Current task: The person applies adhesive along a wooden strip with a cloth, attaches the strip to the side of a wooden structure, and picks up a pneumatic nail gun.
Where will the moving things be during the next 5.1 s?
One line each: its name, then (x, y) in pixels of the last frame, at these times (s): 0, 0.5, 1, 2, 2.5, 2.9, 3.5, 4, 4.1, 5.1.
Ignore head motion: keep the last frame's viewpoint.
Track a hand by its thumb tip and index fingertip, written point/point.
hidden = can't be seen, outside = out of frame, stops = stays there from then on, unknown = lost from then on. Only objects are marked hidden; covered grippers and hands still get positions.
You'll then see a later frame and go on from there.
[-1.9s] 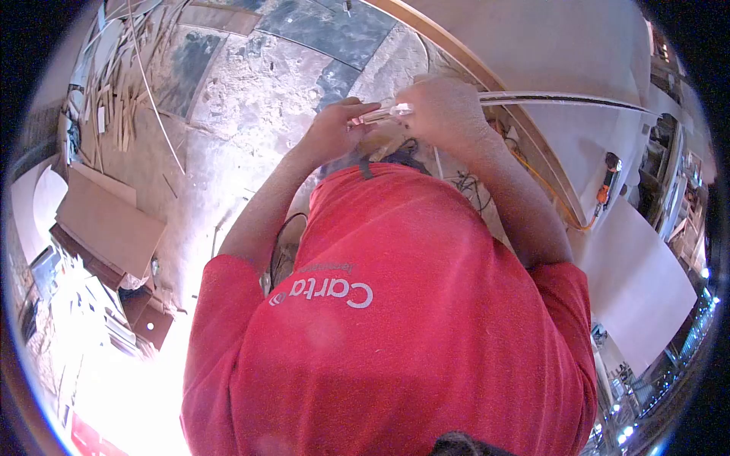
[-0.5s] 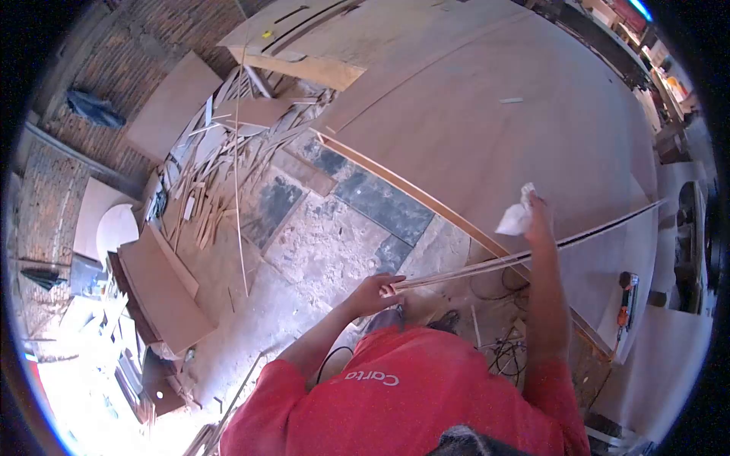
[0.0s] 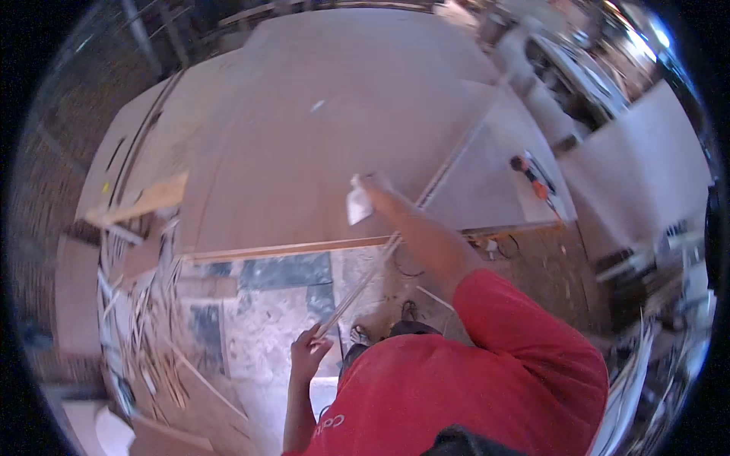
long thin wooden strip: (408, 222) (423, 207) (409, 200) (389, 177) (416, 181) (595, 207) (660, 276) (652, 242) (644, 233) (606, 171)
long thin wooden strip: (413, 226) (414, 209) (422, 198) (492, 96) stops
left hand: (330, 342)/(319, 325) (323, 338)/(321, 327) (301, 321)/(307, 324) (217, 354)/(226, 352) (267, 352)/(274, 361) (394, 321)/(397, 310) (553, 284)/(552, 275) (581, 251)/(579, 249) (592, 241)/(590, 239) (615, 194)/(612, 196)
right hand: (352, 189)/(358, 182) (428, 191)/(435, 186) (435, 199)/(439, 198) (408, 152)/(402, 159) (470, 112)/(472, 114) (631, 161)/(632, 153) (647, 299)/(648, 301) (628, 300)/(631, 300) (625, 295)/(627, 294) (625, 234)/(625, 228)

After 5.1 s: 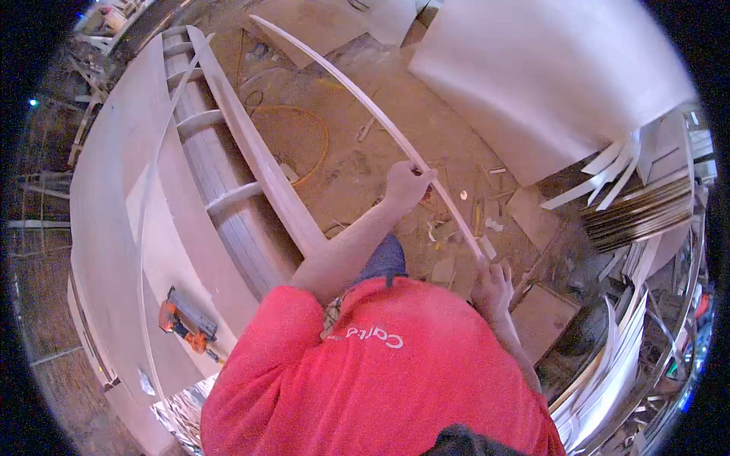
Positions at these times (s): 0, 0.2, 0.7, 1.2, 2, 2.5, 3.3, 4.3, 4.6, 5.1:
long thin wooden strip: (386, 123) (386, 101) (374, 2) (238, 23) (159, 234) (199, 285) (225, 91) (234, 114) (236, 119) (261, 128)
long thin wooden strip: (144, 217) (144, 217) (144, 217) (144, 217) (184, 184) (142, 198) (144, 193) stops
left hand: (436, 173)/(431, 179) (423, 123)/(422, 124) outside outside (142, 79)/(138, 85) (154, 82)/(149, 89) (203, 61)/(202, 62) (201, 91)/(201, 95) (205, 98)/(205, 102) (213, 90)/(210, 93)
right hand: (483, 273)/(483, 257) (483, 218)/(480, 198) (430, 79)/(426, 62) outside (201, 51)/(201, 55) (155, 60)/(157, 65) (174, 16)/(187, 6) (185, 50)/(188, 41) (185, 54)/(187, 45) (200, 60)/(203, 55)

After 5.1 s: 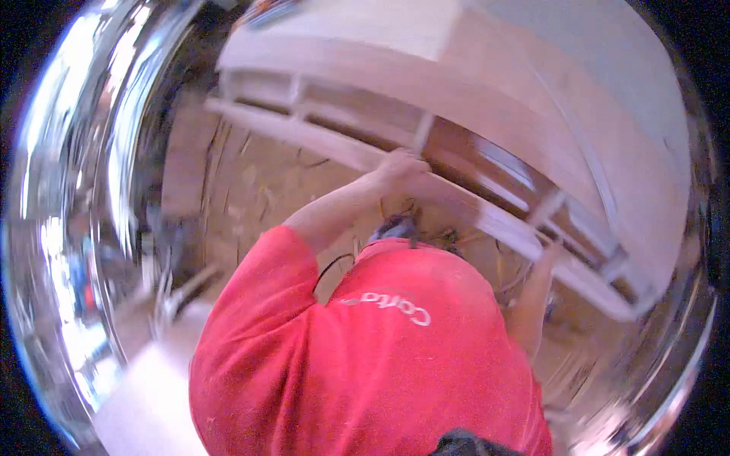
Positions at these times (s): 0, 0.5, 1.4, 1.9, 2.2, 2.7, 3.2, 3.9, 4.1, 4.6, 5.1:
long thin wooden strip: (439, 194) (445, 196) (434, 192) (373, 138) stops
left hand: (419, 181)/(423, 175) (425, 191)/(425, 189) (415, 200)/(425, 185) (325, 261)/(325, 255) (285, 274)/(286, 273) (75, 340)/(66, 330) (47, 262)/(39, 254) (55, 193)/(52, 188) (56, 172)/(54, 167) (120, 109)/(121, 109) (194, 87)/(193, 91)
right hand: (547, 246)/(556, 260) (556, 248)/(552, 256) (559, 257)/(565, 270) (446, 211)/(453, 215) (365, 201)/(366, 196) (101, 161)/(90, 150) (61, 177)/(55, 183) (68, 121)/(65, 124) (72, 99)/(69, 101) (185, 13)/(186, 13) (226, 20)/(229, 19)

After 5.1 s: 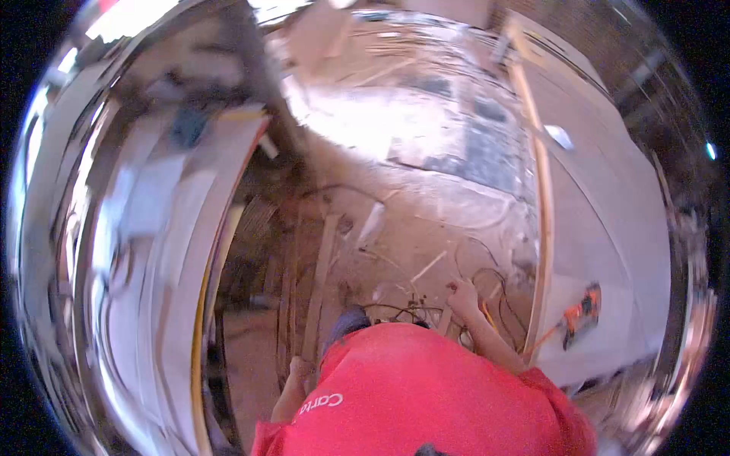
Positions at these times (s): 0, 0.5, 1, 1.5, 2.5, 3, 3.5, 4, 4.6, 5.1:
orange pneumatic nail gun: (581, 315) (581, 315) (581, 315) (581, 315) (581, 315) (581, 315) (578, 313) (583, 363) (558, 449) outside
left hand: (317, 359)/(312, 362) (316, 192)/(314, 190) (365, 152)/(362, 154) (412, 89)/(409, 90) (532, 224)/(526, 222) (579, 304)/(573, 299) (582, 308)/(579, 299) (582, 368)/(588, 352) (554, 453)/(558, 444) outside
right hand: (449, 289)/(451, 286) (457, 292)/(460, 301) (496, 165)/(495, 168) (427, 219)/(422, 228) (394, 305)/(389, 311) (332, 296)/(329, 299) (363, 383)/(359, 381) outside outside outside

